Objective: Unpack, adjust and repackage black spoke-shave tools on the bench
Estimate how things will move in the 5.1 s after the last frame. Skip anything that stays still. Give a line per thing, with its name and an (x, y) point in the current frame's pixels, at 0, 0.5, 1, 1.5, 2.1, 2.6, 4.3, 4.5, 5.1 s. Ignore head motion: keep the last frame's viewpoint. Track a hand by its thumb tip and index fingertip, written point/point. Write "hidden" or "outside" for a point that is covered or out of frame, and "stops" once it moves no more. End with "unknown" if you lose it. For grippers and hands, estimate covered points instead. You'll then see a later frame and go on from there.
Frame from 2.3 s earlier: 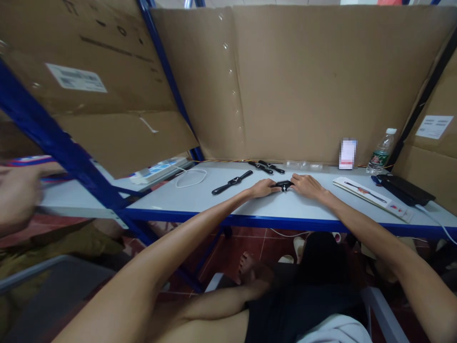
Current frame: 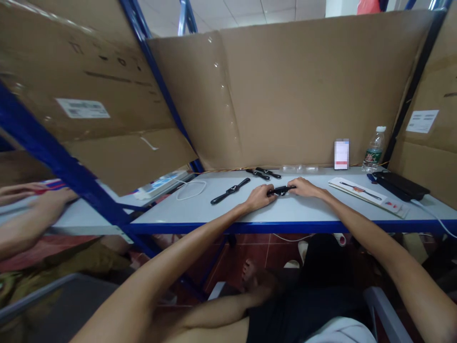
right hand: (290, 191)/(291, 194) (288, 194)/(293, 194) (288, 193)/(292, 194) (288, 183)/(288, 183) (278, 190)/(283, 194) (280, 191)/(282, 194) (287, 192)/(288, 190) stops

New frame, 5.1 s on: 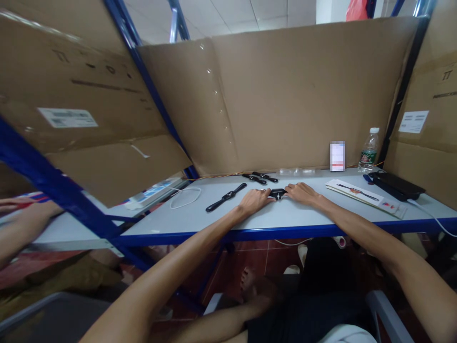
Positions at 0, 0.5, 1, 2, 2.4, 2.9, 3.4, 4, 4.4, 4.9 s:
right hand: (284, 196)/(287, 192) (286, 196)/(288, 191) (286, 195)/(288, 192) (284, 196)/(287, 192) (284, 196)/(287, 192) (283, 196)/(286, 193) (283, 195)/(283, 191) (278, 198)/(279, 196) (277, 199)/(280, 195) (279, 199)/(281, 190)

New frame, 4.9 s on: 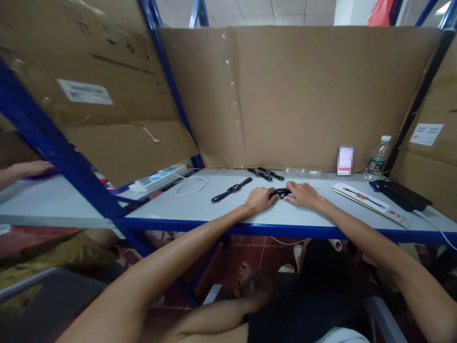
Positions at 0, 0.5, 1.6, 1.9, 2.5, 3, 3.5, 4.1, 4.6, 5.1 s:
black smartwatch with strap: (281, 192) (282, 191) (285, 191) (284, 191) (263, 191) (242, 184) stops
left hand: (277, 195)/(272, 196) (277, 195)/(272, 195) (275, 196)/(281, 191) (279, 196)/(285, 190) (265, 197)/(263, 195) (248, 188)/(244, 188) (266, 181)/(265, 180) unknown
right hand: (284, 197)/(287, 188) (292, 192)/(296, 189) (294, 191)/(295, 186) (304, 181)/(307, 188) (330, 207)/(328, 202) (330, 207)/(327, 207) (344, 204)/(342, 199) (362, 201)/(369, 196) (309, 177)/(311, 169) (307, 179)/(314, 174)

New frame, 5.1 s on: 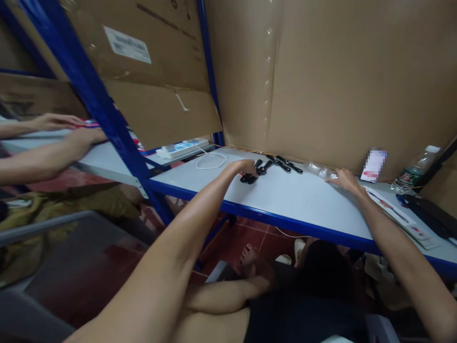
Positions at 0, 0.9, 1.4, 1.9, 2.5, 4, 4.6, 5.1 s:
black smartwatch with strap: (251, 171) (250, 154) (318, 200) (309, 193) (312, 192) (308, 194) (307, 190) (309, 197)
clear plastic tray: (323, 172) (329, 164) (327, 160) (313, 166) (319, 189) (310, 196) (311, 192) (312, 199)
left hand: (259, 179)/(253, 174) (252, 158)/(249, 156) (312, 198)/(310, 197) (281, 168)/(286, 169) (310, 209)/(313, 179) (293, 196)/(295, 187) (292, 193)/(296, 184) (298, 196)/(297, 194)
right hand: (326, 179)/(334, 175) (328, 173)/(338, 167) (328, 171)/(338, 165) (322, 180)/(326, 168) (320, 198)/(316, 187) (324, 202)/(326, 198) (324, 196)/(324, 191) (332, 204)/(324, 201)

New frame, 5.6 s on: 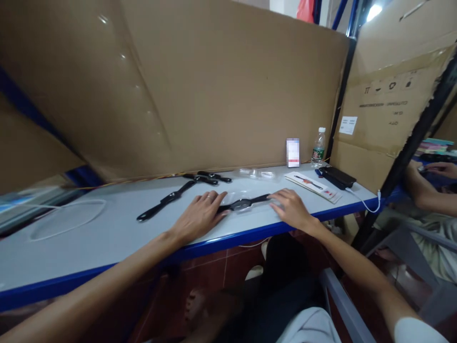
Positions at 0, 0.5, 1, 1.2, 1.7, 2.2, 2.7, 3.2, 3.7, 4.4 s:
black smartwatch with strap: (242, 204) (220, 200) (220, 203) (219, 203) (220, 203) (220, 202) (221, 203) stops
clear plastic tray: (242, 206) (221, 202) (220, 204) (219, 204) (222, 203) stops
flat white watch box: (312, 185) (308, 182) (313, 181) (313, 181) (312, 182) (312, 178) (314, 171) (292, 210) (292, 211) (271, 210)
left hand: (228, 209)/(228, 194) (201, 206)/(203, 190) (197, 209)/(208, 191) (197, 208)/(209, 191) (198, 208)/(209, 191) (199, 208)/(211, 191) (200, 208)/(211, 191) (198, 210)/(214, 191) (200, 209)/(215, 191) (202, 210)/(218, 191)
right hand: (272, 203)/(266, 198) (317, 192)/(322, 183) (321, 185)/(325, 182) (324, 183)/(328, 180) (320, 189)/(325, 186) (325, 181)/(326, 185) (329, 192)/(323, 175) (321, 223)/(308, 206) (319, 226)/(307, 211) (297, 221)/(287, 205)

